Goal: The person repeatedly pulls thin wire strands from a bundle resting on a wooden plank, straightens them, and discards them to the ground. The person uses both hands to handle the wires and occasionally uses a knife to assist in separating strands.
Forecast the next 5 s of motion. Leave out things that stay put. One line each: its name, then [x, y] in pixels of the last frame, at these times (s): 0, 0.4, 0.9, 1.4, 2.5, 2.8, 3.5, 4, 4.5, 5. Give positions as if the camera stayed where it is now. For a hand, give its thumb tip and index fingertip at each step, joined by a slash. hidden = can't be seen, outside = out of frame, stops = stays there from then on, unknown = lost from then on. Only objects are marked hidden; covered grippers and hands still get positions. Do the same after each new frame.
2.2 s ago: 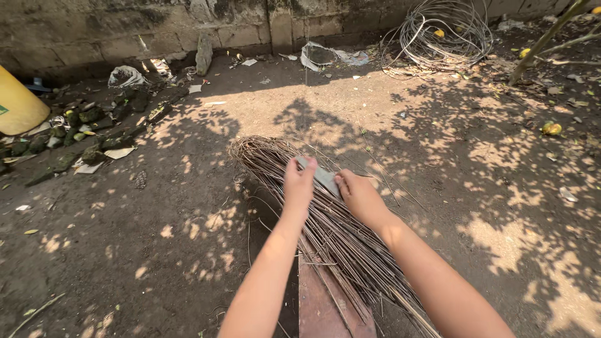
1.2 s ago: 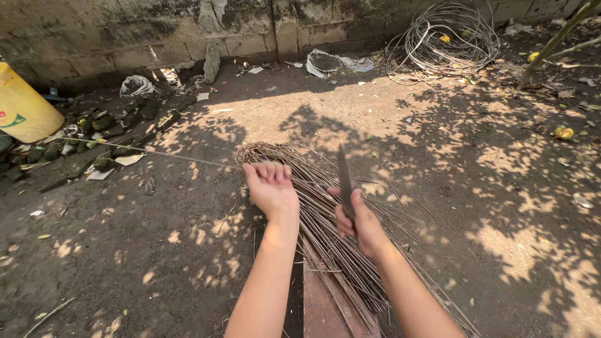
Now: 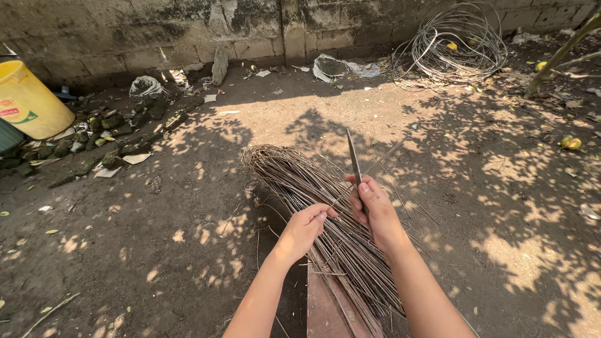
steel knife: [356, 169] [347, 177] [327, 193] [371, 161] [352, 189] [383, 163] [356, 183] [340, 197] [350, 190] [353, 190]
long thin brown strand: [336, 201] [338, 196] [326, 209] [335, 207] [337, 209] [332, 207] [335, 208] [334, 215] [337, 217] [340, 215]
left hand: [327, 212]/[337, 211] [330, 207]/[341, 203] [321, 215]/[335, 217] [327, 215]/[337, 217] [333, 214]/[339, 207] [323, 215]/[330, 210] [329, 213]/[338, 208] [328, 219]/[338, 215] [332, 221]/[342, 216] [333, 223]/[344, 219]
right hand: [359, 185]/[344, 181] [347, 195]/[341, 188] [340, 201]/[335, 191] [363, 168]/[357, 168] [352, 197]/[346, 195] [376, 168]/[367, 168] [350, 196]/[342, 189] [350, 204]/[347, 192] [350, 207]/[342, 198] [356, 206]/[348, 199]

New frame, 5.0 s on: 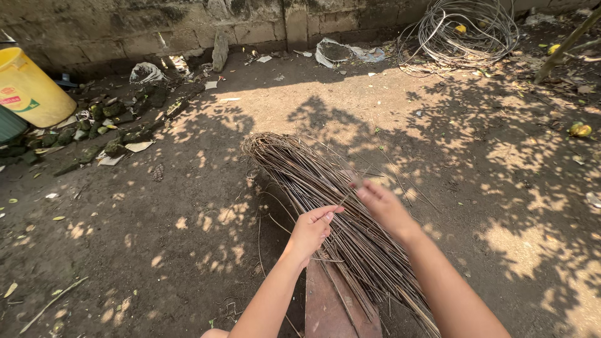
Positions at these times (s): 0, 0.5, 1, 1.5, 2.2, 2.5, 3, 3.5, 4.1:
steel knife: [353, 180] [344, 197] [372, 172] [379, 177] [360, 214] [370, 220] [335, 225] [337, 221] [400, 147]
long thin brown strand: [339, 205] [338, 211] [342, 211] [325, 207] [254, 228] [347, 209] [333, 231] [336, 229] [310, 224]
left hand: [333, 213]/[343, 209] [334, 215]/[344, 212] [333, 218]/[344, 216] [317, 216]/[328, 216] [312, 225]/[314, 231] [325, 214]/[323, 198] [334, 227]/[339, 229] [333, 235]/[335, 229] [301, 233]/[305, 226]
right hand: [356, 196]/[348, 189] [360, 196]/[351, 192] [365, 188]/[358, 188] [380, 181]/[374, 183] [353, 230]/[354, 235] [351, 230]/[346, 235] [346, 233]/[341, 225] [344, 226]/[341, 221] [403, 158]/[393, 172]

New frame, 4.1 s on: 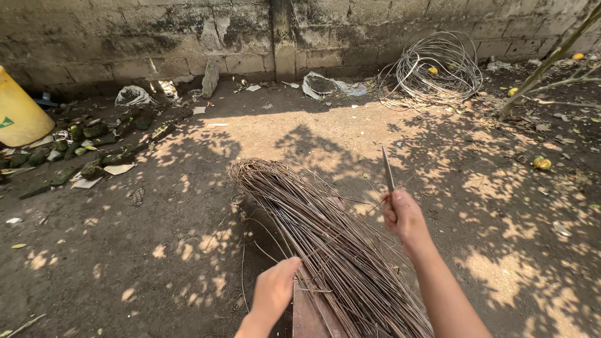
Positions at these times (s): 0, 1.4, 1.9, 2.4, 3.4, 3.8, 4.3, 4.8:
steel knife: [390, 180] [429, 184] [342, 231] [348, 225] [350, 281] [413, 219] [369, 248] [350, 272]
long thin brown strand: [302, 257] [315, 231] [161, 237] [249, 287] [217, 181] [350, 131] hidden hidden
left hand: [293, 267]/[297, 259] [186, 291]/[188, 284] [261, 246]/[264, 240] [315, 240]/[324, 233] [334, 269]/[340, 275] [318, 300]/[326, 301] [315, 312]/[320, 317] [321, 320]/[326, 326]
right hand: [393, 191]/[384, 205] [429, 197]/[414, 201] [347, 234]/[334, 236] [356, 231]/[337, 230] [348, 292]/[353, 289] [422, 236]/[418, 239] [375, 261]/[376, 260] [361, 287]/[363, 280]

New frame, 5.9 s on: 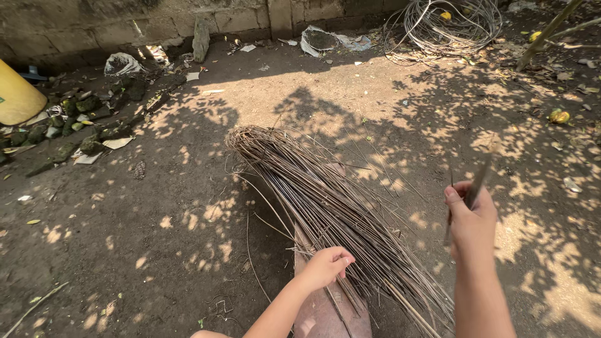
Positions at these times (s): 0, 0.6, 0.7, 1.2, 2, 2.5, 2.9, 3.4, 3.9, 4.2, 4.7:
steel knife: [474, 190] [355, 176] [346, 186] [335, 204] [325, 206] [345, 182] [346, 181] [343, 175] [318, 198] [376, 150] [365, 174]
long thin brown strand: [452, 178] [380, 114] [377, 111] [388, 122] [374, 109] [382, 117] [402, 115] [408, 113] [393, 108] [405, 115] [408, 117]
left hand: [349, 260]/[352, 262] [332, 216]/[340, 217] [328, 214]/[336, 215] [322, 210]/[327, 219] [325, 211]/[323, 223] [326, 211]/[323, 225] [331, 213]/[326, 225] [320, 217]/[316, 220] [324, 209]/[325, 208] [325, 221]/[331, 229] [331, 225]/[336, 237]
right hand: [448, 188]/[451, 189] [358, 190]/[345, 189] [353, 195]/[340, 190] [344, 211]/[331, 198] [332, 222]/[326, 207] [347, 200]/[344, 191] [351, 192]/[350, 185] [346, 187]/[347, 179] [321, 218]/[322, 204] [367, 167]/[364, 165] [359, 192]/[358, 179]

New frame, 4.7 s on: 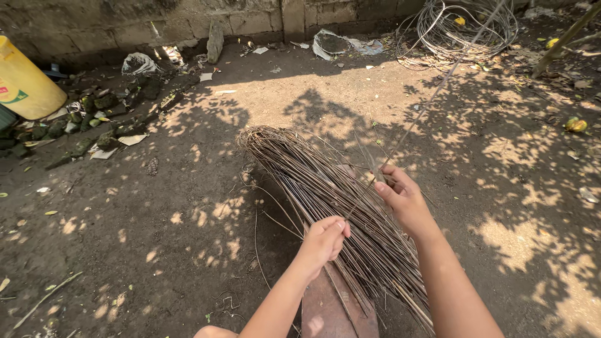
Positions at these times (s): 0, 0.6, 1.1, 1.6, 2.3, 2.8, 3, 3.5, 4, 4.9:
steel knife: [376, 171] [397, 153] [500, 135] [438, 151] [353, 173] [435, 132] [471, 118] outside [342, 179] [519, 140]
long thin brown strand: [421, 115] [438, 129] [427, 171] [111, 238] [411, 105] [423, 143] [434, 140] [124, 228] [392, 103] [371, 166]
left hand: [339, 220]/[344, 233] [324, 232]/[323, 240] [225, 252]/[227, 261] [109, 256]/[112, 263] [326, 205]/[330, 207] [283, 214]/[285, 211] [244, 218]/[243, 214] [141, 259]/[144, 259] [335, 189]/[337, 185] [202, 214]/[204, 210]
right hand: [369, 188]/[367, 176] [392, 167]/[393, 163] [495, 137]/[491, 146] [589, 102]/[587, 108] [351, 184]/[351, 178] [432, 141]/[428, 136] [469, 126]/[463, 126] outside [342, 189]/[338, 170] [513, 123]/[498, 127]

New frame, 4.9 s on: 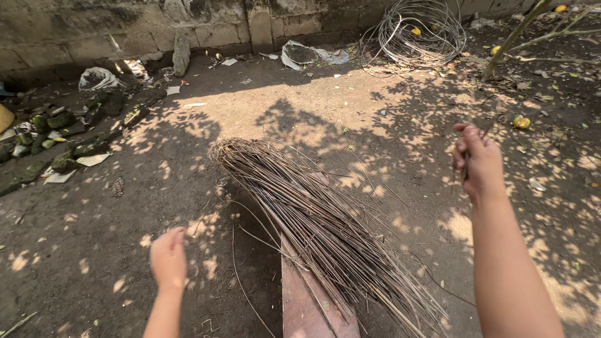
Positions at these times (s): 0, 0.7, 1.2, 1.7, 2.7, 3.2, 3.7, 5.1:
steel knife: [477, 143] [305, 202] [316, 202] [320, 218] [297, 192] [385, 138] [328, 180] [381, 163]
long thin brown strand: [347, 174] [363, 118] [357, 118] [347, 115] [327, 96] [377, 146] [373, 115] [366, 119]
left hand: [179, 234]/[180, 229] [306, 209]/[310, 203] [312, 209]/[315, 203] [292, 201]/[295, 216] [286, 196]/[299, 203] [282, 226]/[284, 239] [283, 224]/[284, 238] [289, 223]/[291, 219]
right hand: [470, 127]/[458, 131] [317, 211]/[317, 192] [330, 211]/[331, 207] [376, 185]/[374, 187] [304, 206]/[300, 193] [384, 139]/[372, 150] [333, 182]/[317, 190] [383, 157]/[378, 173]

